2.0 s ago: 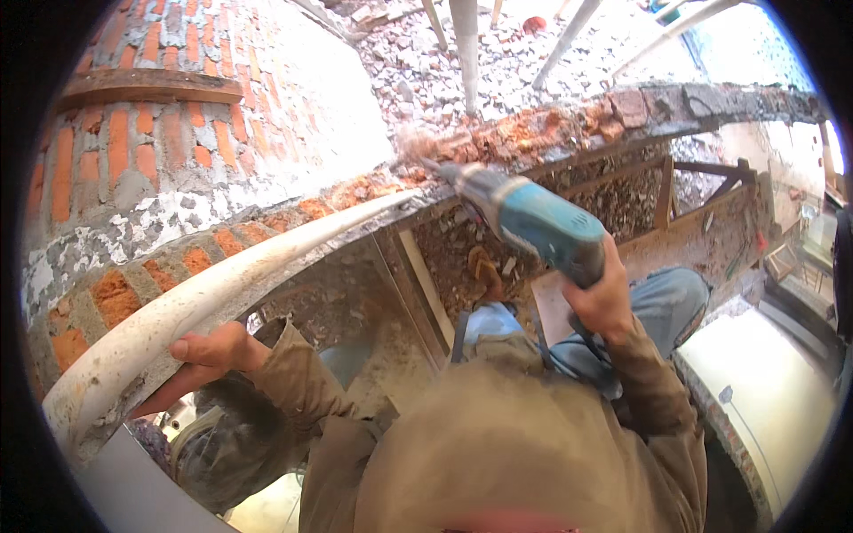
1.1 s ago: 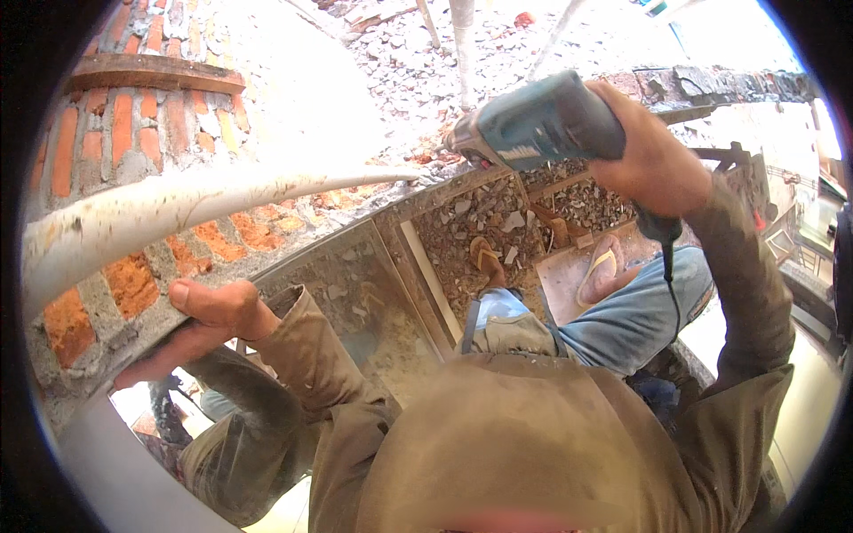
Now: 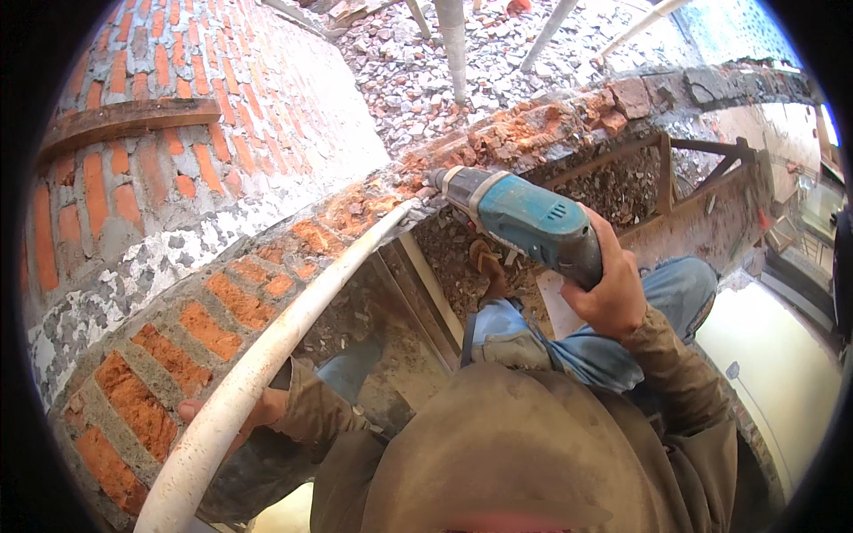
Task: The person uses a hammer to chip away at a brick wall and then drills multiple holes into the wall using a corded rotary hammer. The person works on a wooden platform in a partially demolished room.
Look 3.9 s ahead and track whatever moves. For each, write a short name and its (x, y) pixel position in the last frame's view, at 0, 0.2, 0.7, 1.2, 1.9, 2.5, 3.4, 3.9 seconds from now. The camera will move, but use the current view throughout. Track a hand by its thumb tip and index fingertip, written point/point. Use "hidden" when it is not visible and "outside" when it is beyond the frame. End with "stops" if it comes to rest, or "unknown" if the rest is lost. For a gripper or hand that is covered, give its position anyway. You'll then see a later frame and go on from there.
teal corded rotary hammer: (522, 216) (518, 214) (508, 207) (504, 210) (530, 203) (605, 184) (564, 209) (598, 213)
left hand: (195, 400)/(175, 431) (200, 397)/(182, 452) (173, 382)/(148, 475) (174, 364)/(147, 452) (181, 365)/(154, 455) (176, 386)/(141, 459) (497, 173)/(515, 171) (518, 198)/(528, 181)
right hand: (566, 278)/(580, 198) (562, 277)/(574, 197) (547, 259)/(562, 184) (539, 243)/(548, 177) (574, 258)/(574, 184) (661, 239)/(645, 185) (604, 275)/(594, 237) (656, 285)/(635, 246)

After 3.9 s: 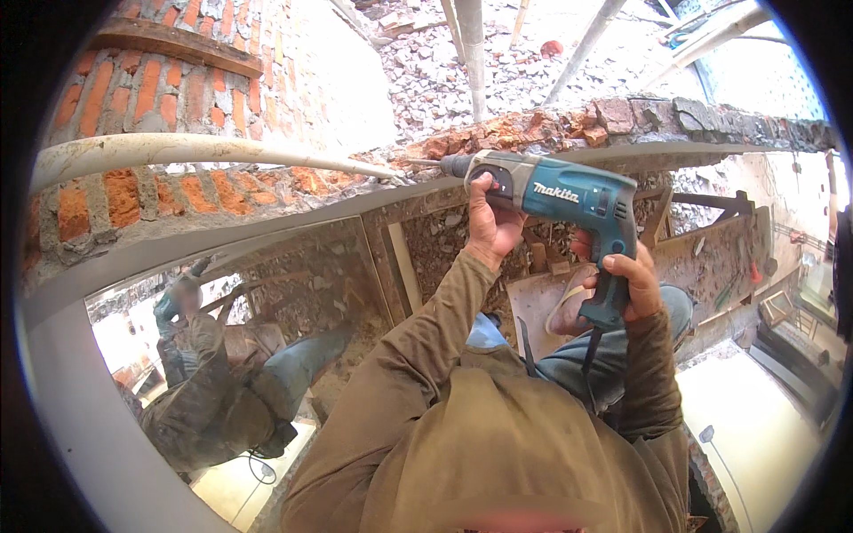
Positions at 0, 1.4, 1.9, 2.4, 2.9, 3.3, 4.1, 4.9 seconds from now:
teal corded rotary hammer: (557, 192) (484, 127) (471, 119) (475, 122) (464, 121) (435, 137) (527, 128) (482, 60)
left hand: (486, 174)/(501, 165) (422, 149)/(448, 127) (418, 144)/(447, 121) (237, 283)/(190, 299) (180, 222)/(107, 276) (193, 210)/(118, 272) (210, 188)/(128, 251) (193, 213)/(126, 274)
right hand: (609, 259)/(593, 228) (525, 168)/(519, 136) (533, 171)/(532, 170) (532, 170)/(531, 167) (511, 168)/(512, 166) (465, 187)/(467, 179) (652, 230)/(622, 183) (585, 68)/(569, 69)

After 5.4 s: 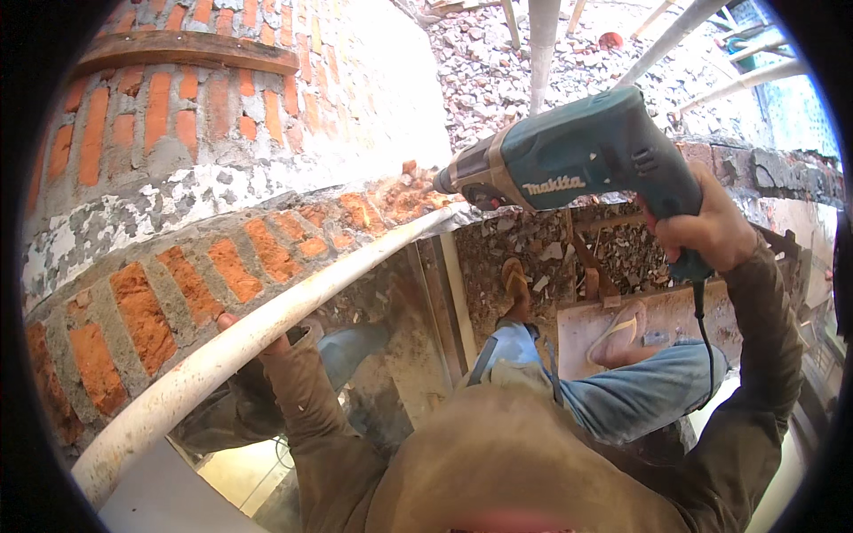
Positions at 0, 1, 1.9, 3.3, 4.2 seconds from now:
teal corded rotary hammer: (560, 156) (526, 205) (503, 159) (505, 131) (512, 134)
left hand: (245, 296)/(213, 344) (243, 302)/(219, 333) (239, 330)/(222, 346) (232, 304)/(176, 360) (235, 286)/(164, 350)
right hand: (666, 230)/(650, 208) (617, 274)/(607, 255) (586, 210)/(583, 197) (593, 173)/(576, 157) (597, 170)/(594, 153)

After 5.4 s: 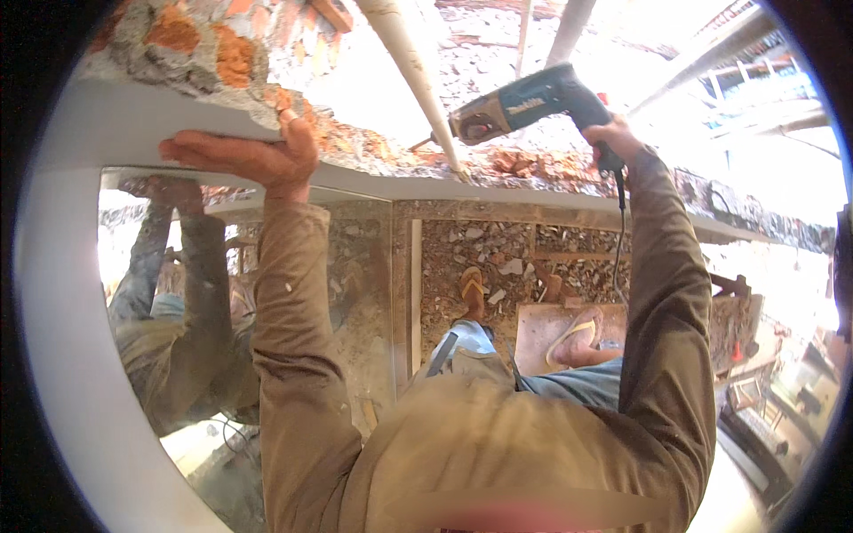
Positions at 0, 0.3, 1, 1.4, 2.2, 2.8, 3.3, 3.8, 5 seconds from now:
teal corded rotary hammer: (526, 101) (534, 112) (534, 108) (527, 119) (614, 123) (516, 115) (513, 107) (506, 104) (508, 114)
left hand: (297, 110)/(179, 138) (307, 108)/(185, 127) (303, 106)/(190, 119) (501, 180)/(509, 179) (544, 107)/(576, 106) (455, 127)/(485, 108) (477, 162)/(499, 161) (257, 201)/(189, 213) unknown
right hand: (587, 141)/(590, 136) (584, 151)/(589, 156) (589, 156)/(591, 141) (580, 160)/(582, 153) (675, 189)/(660, 162) (577, 151)/(571, 145) (568, 135)/(562, 128) (563, 125)/(560, 119) (548, 138)/(542, 115)

